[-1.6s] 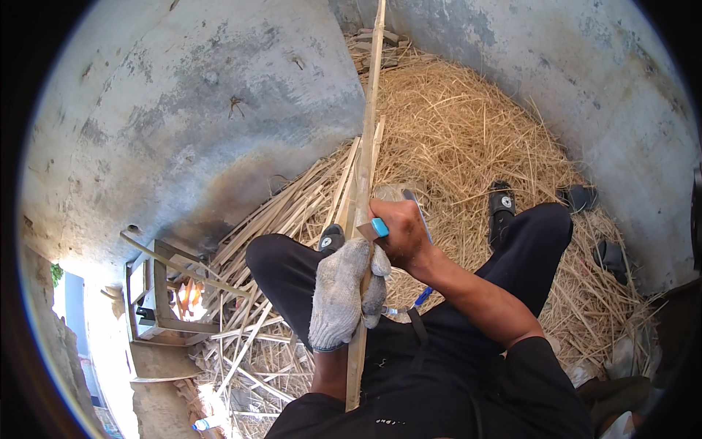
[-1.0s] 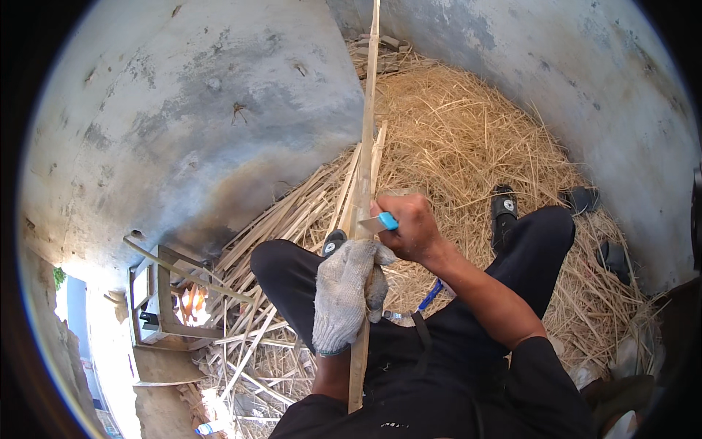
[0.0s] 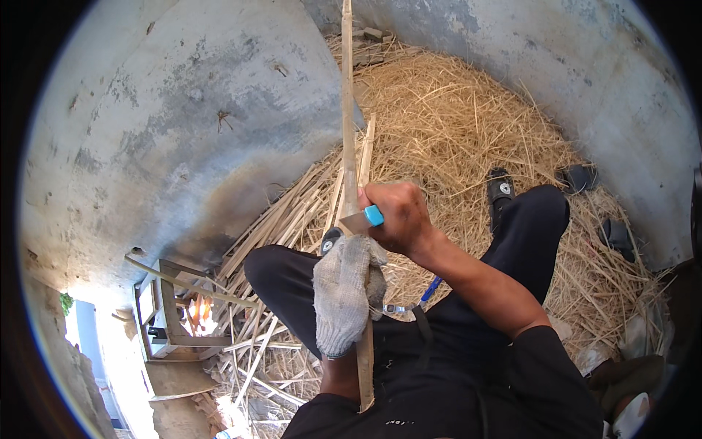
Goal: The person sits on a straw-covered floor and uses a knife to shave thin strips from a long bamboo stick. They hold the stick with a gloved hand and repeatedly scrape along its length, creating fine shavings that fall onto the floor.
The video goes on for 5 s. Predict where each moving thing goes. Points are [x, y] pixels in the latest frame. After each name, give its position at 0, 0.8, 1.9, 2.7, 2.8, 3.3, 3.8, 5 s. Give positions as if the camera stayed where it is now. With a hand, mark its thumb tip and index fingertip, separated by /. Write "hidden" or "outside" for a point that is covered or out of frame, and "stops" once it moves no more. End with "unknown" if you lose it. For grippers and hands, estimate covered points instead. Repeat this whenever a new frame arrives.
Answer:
long bamboo stick: [350, 181] [366, 182] [384, 180] [415, 171] [384, 170] [363, 169] [371, 168] [335, 176]
blue-handled utility knife: [372, 216] [382, 210] [396, 215] [447, 132] [429, 141] [383, 209] [441, 103] [388, 217]
left hand: [352, 240]/[375, 256] [370, 243]/[386, 257] [377, 254]/[400, 279] [393, 251]/[414, 284] [361, 248]/[392, 286] [345, 241]/[374, 278] [364, 242]/[387, 266] [325, 236]/[362, 251]
right hand: [357, 190]/[377, 206] [366, 190]/[381, 207] [368, 203]/[387, 211] [429, 127]/[438, 147] [410, 136]/[422, 152] [372, 194]/[394, 206] [429, 99]/[433, 121] [365, 218]/[386, 225]

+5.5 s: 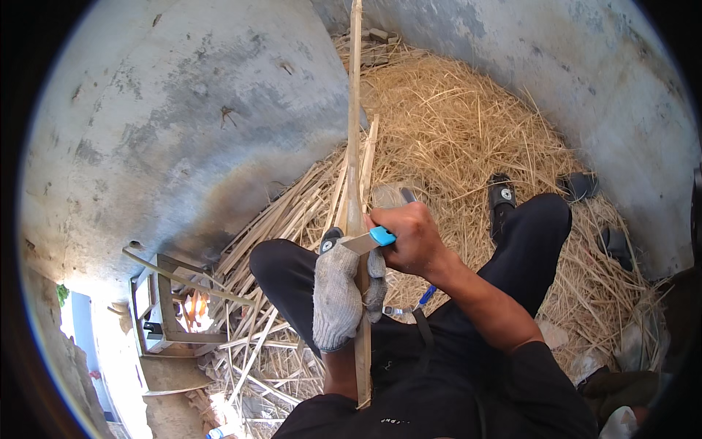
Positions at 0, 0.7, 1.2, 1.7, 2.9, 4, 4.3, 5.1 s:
long bamboo stick: [353, 184] [352, 186] [391, 178] [345, 182] [359, 163] [363, 171] [384, 168] [361, 166]
blue-handled utility knife: [380, 236] [379, 233] [424, 162] [378, 233] [388, 208] [385, 214] [434, 137] [389, 164]
left hand: [344, 235]/[374, 251] [344, 240]/[375, 263] [358, 245]/[377, 263] [342, 237]/[372, 256] [361, 226]/[384, 246] [359, 232]/[383, 253] [356, 249]/[376, 273] [342, 224]/[370, 263]
right hand: [362, 223]/[384, 234] [358, 221]/[381, 235] [406, 161]/[411, 180] [355, 218]/[383, 233] [367, 185]/[390, 207] [365, 186]/[386, 210] [418, 132]/[424, 156] [383, 143]/[397, 160]

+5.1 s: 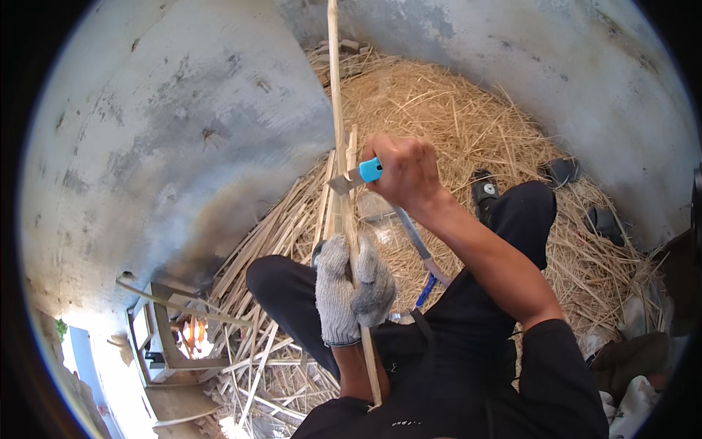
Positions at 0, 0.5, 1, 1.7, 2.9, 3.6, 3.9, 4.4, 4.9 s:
long bamboo stick: [342, 176] [337, 186] [395, 198] [351, 178] [354, 173] [345, 168] [364, 168] [350, 153] [340, 174]
blue-handled utility knife: [369, 171] [367, 214] [373, 152] [377, 213] [370, 185] [424, 146] [380, 158] [447, 47] [407, 167]
left hand: [330, 233]/[361, 268] [329, 231]/[359, 249] [395, 250]/[415, 271] [351, 229]/[380, 254] [347, 252]/[375, 275] [344, 254]/[374, 276] [361, 264]/[387, 286] [355, 288]/[374, 307] [341, 252]/[377, 252]
right hand: [361, 152]/[376, 167] [353, 197]/[375, 213] [374, 160]/[383, 176] [356, 197]/[383, 212] [352, 171]/[367, 189] [398, 122]/[407, 154] [363, 142]/[377, 168] [430, 43]/[431, 65] [375, 169]/[379, 188]

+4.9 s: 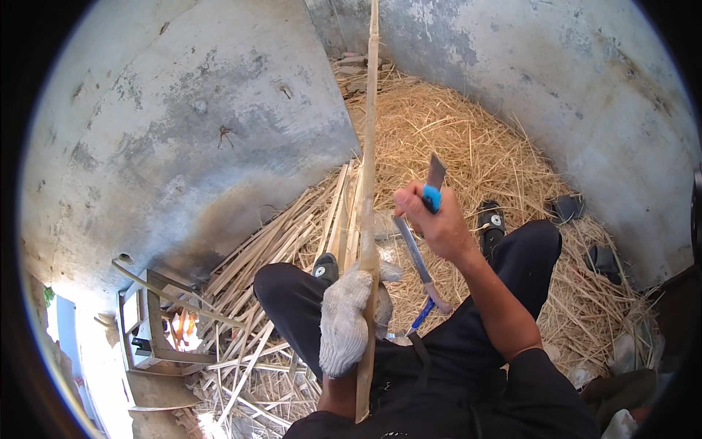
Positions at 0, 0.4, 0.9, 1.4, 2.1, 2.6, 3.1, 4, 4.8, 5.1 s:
long bamboo stick: [367, 195] [372, 194] [375, 194] [383, 192] [381, 197] [380, 198] [381, 199] [383, 200] [365, 204] [379, 207]
blue-handled utility knife: [431, 196] [428, 221] [431, 218] [429, 219] [403, 234] [395, 245] [410, 189] [394, 209] [391, 212] [402, 198]
left hand: [360, 272]/[393, 275] [358, 257]/[396, 267] [353, 251]/[387, 247] [376, 248]/[389, 254] [381, 256]/[390, 259] [372, 260]/[392, 274] [372, 259]/[387, 285] [373, 267]/[388, 296] [348, 304]/[378, 316] [361, 317]/[384, 335]
right hand: [400, 195]/[401, 213] [385, 230]/[374, 232] [387, 226]/[376, 224] [390, 224]/[375, 223] [378, 225]/[400, 240] [372, 234]/[398, 248] [393, 178]/[401, 201] [387, 185]/[395, 210] [376, 203]/[392, 223] [389, 179]/[401, 203]

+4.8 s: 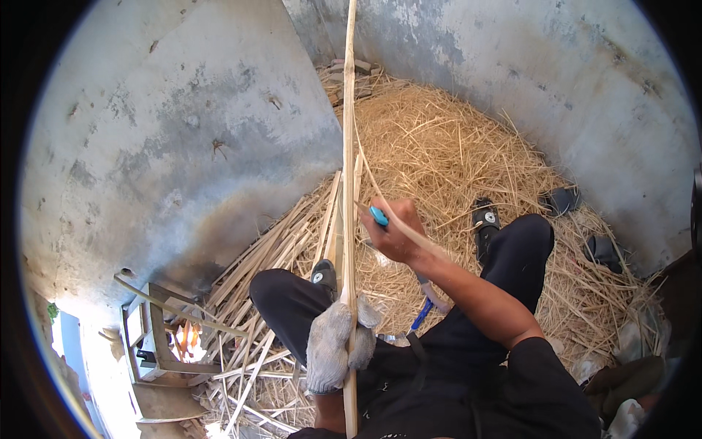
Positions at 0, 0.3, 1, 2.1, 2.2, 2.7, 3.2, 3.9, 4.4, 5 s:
long bamboo stick: [349, 209] [364, 211] [359, 201] [406, 213] [378, 215] [362, 212] [353, 205] [335, 211] [366, 226] [382, 230]
blue-handled utility knife: [377, 215] [386, 201] [478, 108] [419, 159] [410, 183] [385, 216] [410, 211] [448, 131] [382, 275] [409, 112]
left hand: [337, 306]/[368, 317] [351, 319]/[375, 335] [362, 340]/[370, 359] [381, 333]/[396, 349] [369, 327]/[387, 347] [360, 342]/[375, 358] [352, 335]/[369, 353] [342, 341]/[358, 359] [360, 328]/[373, 351] [368, 341]/[374, 364]
right hand: [362, 207]/[379, 226] [372, 183]/[386, 206] [463, 96]/[461, 116] [400, 149]/[406, 169] [393, 177]/[403, 195] [375, 181]/[392, 199] [397, 180]/[408, 198] [436, 125]/[441, 149] [365, 252]/[385, 261] [405, 123]/[410, 140]

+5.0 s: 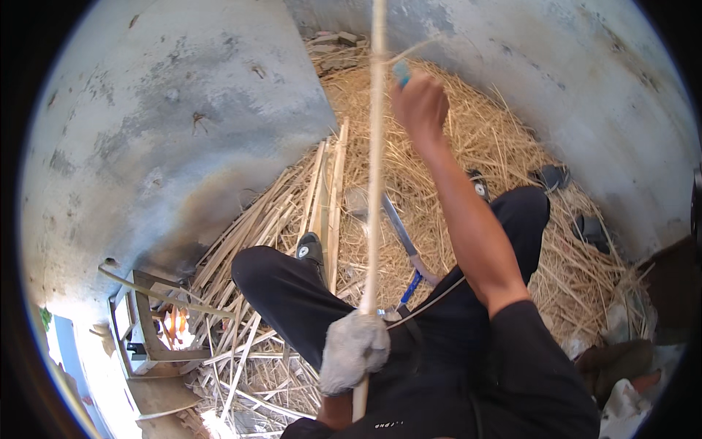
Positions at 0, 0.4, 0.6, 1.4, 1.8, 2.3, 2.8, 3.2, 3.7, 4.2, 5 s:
long bamboo stick: [374, 198] [365, 183] [381, 182] [358, 192] [341, 201] [305, 203] [336, 209] [316, 200] [308, 192] [292, 193] [300, 190]
blue-handled utility knife: [401, 76] [420, 150] [400, 117] [390, 190] [363, 244] [414, 124] [359, 240] [414, 133] [333, 200] [377, 176] [441, 73]
left hand: [363, 320]/[370, 344] [360, 308]/[372, 333] [369, 319]/[378, 340] [347, 299]/[374, 298] [332, 271]/[361, 281] [310, 277]/[337, 285] [333, 286]/[357, 296] [323, 291]/[349, 297] [310, 292]/[338, 305] [300, 296]/[327, 304] [308, 301]/[334, 313]
right hand: [397, 87]/[402, 105] [398, 127]/[407, 151] [384, 110]/[399, 130] [381, 192]/[389, 182] [359, 249]/[370, 234] [391, 122]/[400, 129] [349, 254]/[362, 225] [418, 147]/[415, 152] [327, 217]/[351, 194] [382, 177]/[392, 170] [441, 81]/[430, 106]

